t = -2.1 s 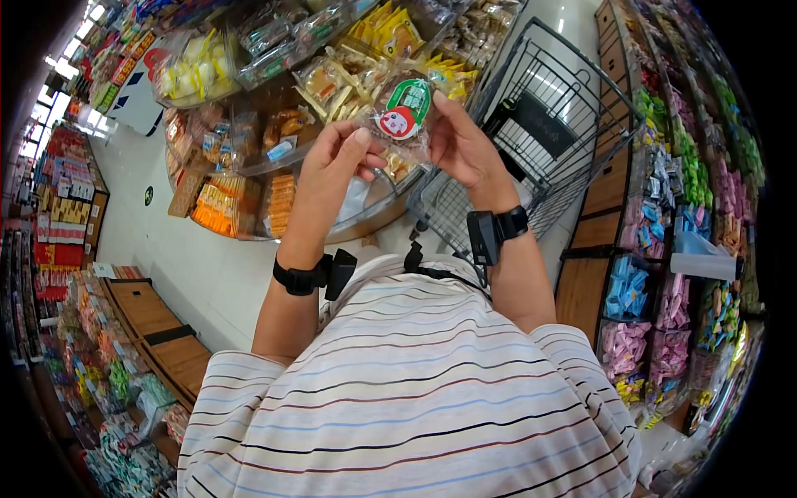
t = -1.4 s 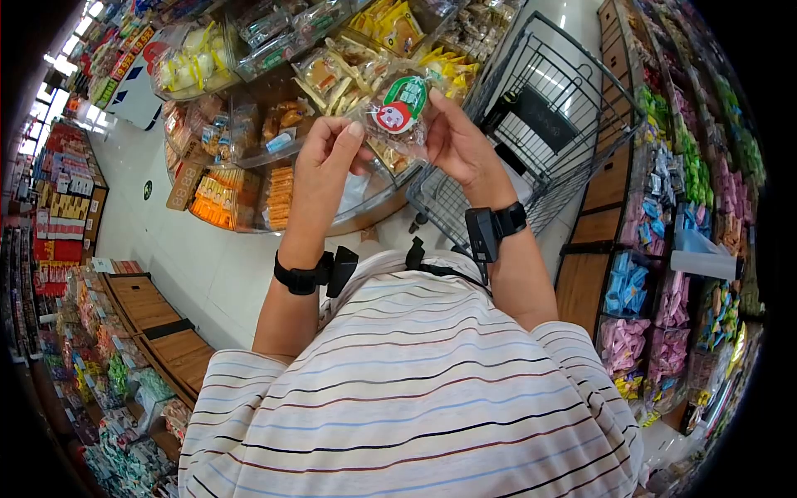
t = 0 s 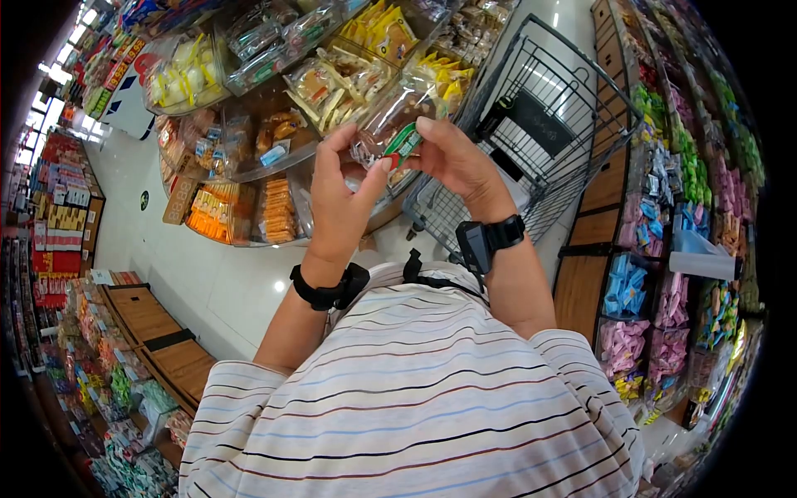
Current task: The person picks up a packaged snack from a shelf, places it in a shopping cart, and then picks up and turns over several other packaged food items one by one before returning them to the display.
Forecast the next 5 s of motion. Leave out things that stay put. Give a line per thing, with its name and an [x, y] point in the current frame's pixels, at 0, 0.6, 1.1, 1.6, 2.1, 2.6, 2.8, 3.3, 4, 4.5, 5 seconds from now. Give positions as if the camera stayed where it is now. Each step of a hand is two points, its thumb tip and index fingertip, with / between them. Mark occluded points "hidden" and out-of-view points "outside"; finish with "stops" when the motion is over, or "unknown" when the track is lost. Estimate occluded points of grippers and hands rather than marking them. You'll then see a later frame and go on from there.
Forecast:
clear-wrapped brown cake with green and red label: [391, 127] [400, 125] [406, 137] [432, 145] [451, 139] [447, 124] [435, 111] [395, 90] [382, 88] stops
left hand: [385, 165]/[354, 130] [391, 178]/[364, 141] [402, 192]/[378, 152] [410, 203]/[388, 161] [399, 186]/[384, 146] [411, 167]/[397, 127] [400, 149]/[386, 113] [359, 111]/[351, 81] [343, 95]/[341, 63] stops
right hand: [422, 122]/[397, 118] [434, 120]/[404, 111] [438, 124]/[397, 116] [475, 133]/[406, 118] [495, 117]/[413, 119] [475, 97]/[405, 104] [459, 85]/[396, 95] [415, 66]/[368, 72] [400, 67]/[357, 73] [398, 65]/[353, 71] [394, 64]/[350, 73]

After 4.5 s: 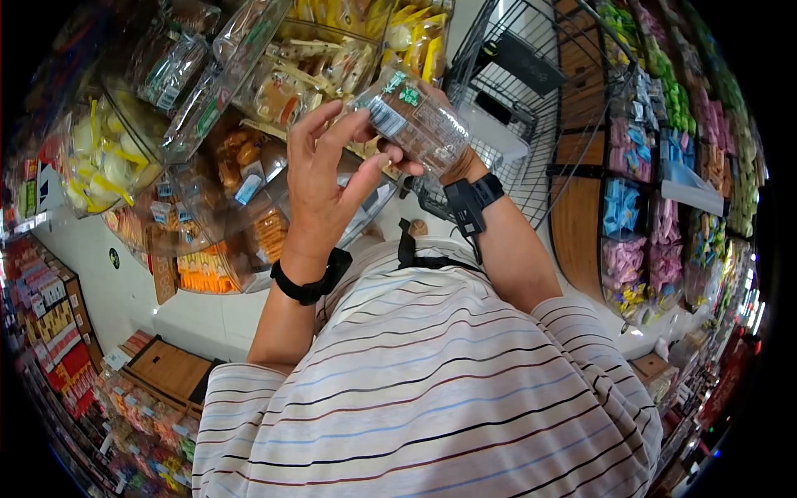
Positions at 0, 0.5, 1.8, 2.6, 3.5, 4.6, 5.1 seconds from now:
clear-wrapped brown cake with green and red label: [412, 121] [410, 123] [386, 128] [301, 150] [264, 184] [287, 171] [290, 171]
left hand: [376, 158]/[364, 114] [373, 166]/[360, 120] [346, 169]/[306, 124] [287, 150]/[298, 122] [257, 188]/[261, 145] [291, 181]/[281, 145] [283, 180]/[284, 140]
right hand: [424, 76]/[364, 99] [424, 80]/[361, 104] [422, 102]/[359, 98] [322, 110]/[311, 88] [257, 119]/[256, 114] [283, 100]/[290, 110] [289, 98]/[296, 111]

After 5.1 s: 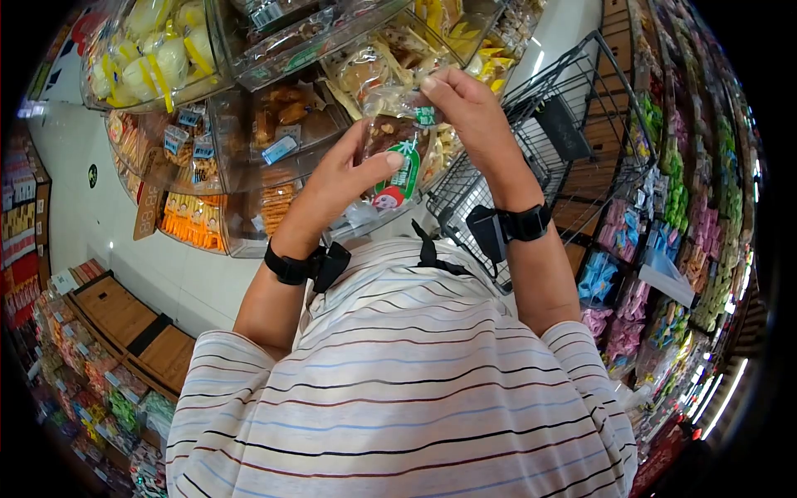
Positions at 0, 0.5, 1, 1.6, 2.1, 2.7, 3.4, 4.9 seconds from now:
clear-wrapped brown cake with green and red label: [395, 149] [398, 158] [400, 163] [406, 164] [408, 164] [403, 163] [400, 163] [483, 129]
left hand: [401, 155]/[392, 117] [399, 164]/[400, 125] [400, 167]/[399, 129] [402, 168]/[400, 131] [404, 169]/[403, 132] [402, 164]/[403, 131] [396, 160]/[408, 136] [449, 102]/[476, 104]
right hand: [427, 82]/[421, 96] [410, 98]/[401, 103] [415, 91]/[409, 101] [425, 92]/[419, 105] [428, 93]/[421, 106] [424, 93]/[416, 105] [459, 99]/[443, 110] [540, 159]/[507, 158]

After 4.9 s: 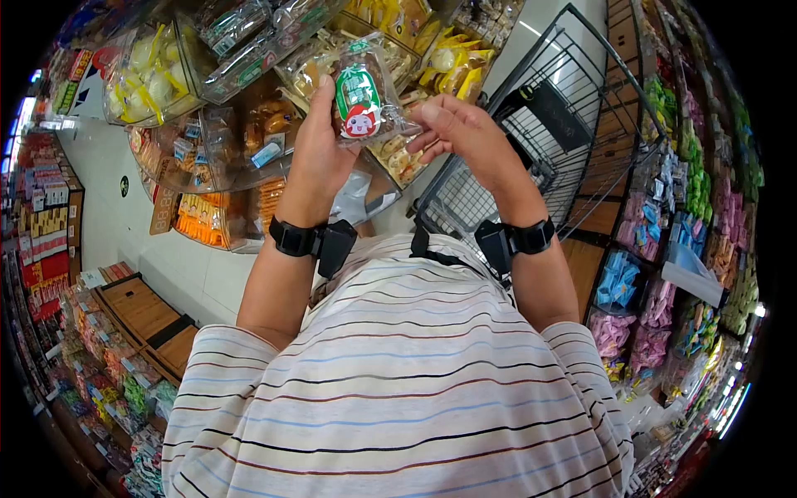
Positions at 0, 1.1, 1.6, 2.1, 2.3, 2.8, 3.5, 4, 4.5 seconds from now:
clear-wrapped brown cake with green and red label: [364, 95] [342, 98] [330, 91] [325, 96] [323, 101] [321, 108] [321, 121] [316, 119] [326, 115]
left hand: [323, 79]/[359, 75] [299, 90]/[336, 81] [288, 86]/[327, 75] [288, 87]/[321, 82] [287, 93]/[317, 88] [275, 99]/[306, 86] [258, 115]/[307, 94] [264, 116]/[303, 98] [272, 113]/[323, 104]
right hand: [427, 107]/[410, 120] [403, 91]/[396, 105] [387, 92]/[376, 102] [370, 109]/[364, 113] [369, 113]/[360, 116] [363, 122]/[361, 128] [381, 125]/[376, 133] [384, 115]/[380, 94] [384, 98]/[385, 89]

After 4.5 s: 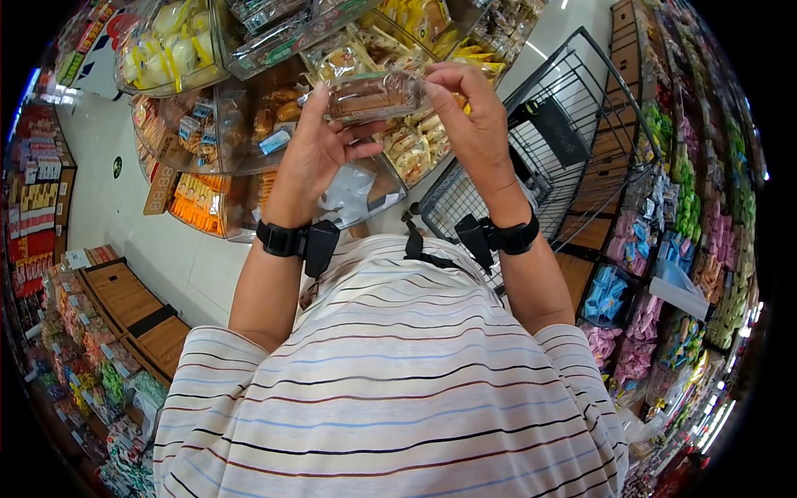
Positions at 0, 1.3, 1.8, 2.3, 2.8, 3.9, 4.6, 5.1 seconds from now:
clear-wrapped brown cake with green and red label: [371, 97] [373, 114] [372, 112] [369, 104] [361, 103] [353, 107] [346, 114] [343, 118]
left hand: [318, 86]/[363, 88] [312, 101]/[344, 103] [307, 97]/[337, 100] [300, 96]/[332, 100] [312, 103]/[325, 92] [325, 110]/[327, 91] [319, 114]/[325, 94] [319, 114]/[323, 94]
right hand: [432, 88]/[433, 80] [436, 101]/[430, 101] [433, 105]/[429, 104] [426, 112]/[421, 96] [415, 119]/[414, 110] [404, 133]/[402, 126] [384, 151]/[386, 144] [378, 143]/[384, 142]

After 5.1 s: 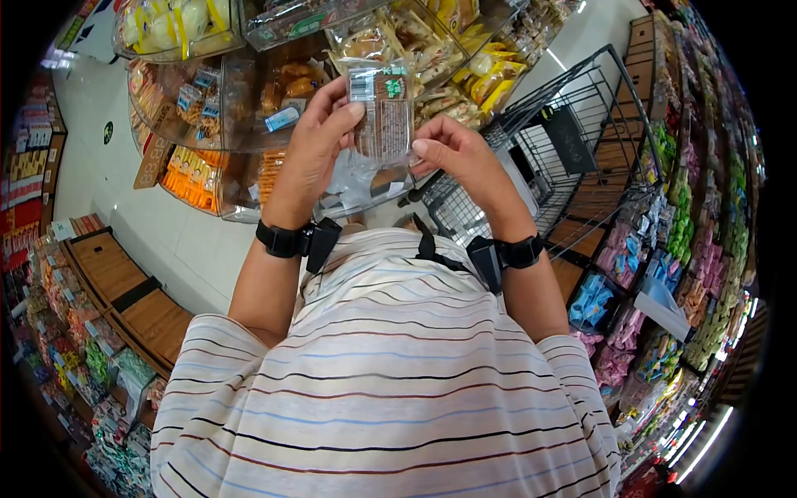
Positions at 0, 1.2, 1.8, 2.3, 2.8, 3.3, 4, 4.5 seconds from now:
clear-wrapped brown cake with green and red label: [380, 112] [386, 111] [385, 106] [376, 100] [366, 97] [351, 96] [332, 87] [325, 79]
left hand: [357, 105]/[357, 80] [361, 106]/[362, 88] [357, 99]/[358, 87] [350, 96]/[351, 80] [339, 96]/[341, 79] [329, 96]/[334, 75] [305, 81]/[320, 70] [293, 74]/[315, 65]
right hand: [416, 146]/[419, 143] [411, 112]/[405, 109] [409, 103]/[403, 103] [398, 98]/[394, 96] [387, 98]/[385, 93] [374, 103]/[377, 90] [351, 92]/[358, 84] [342, 78]/[358, 68]

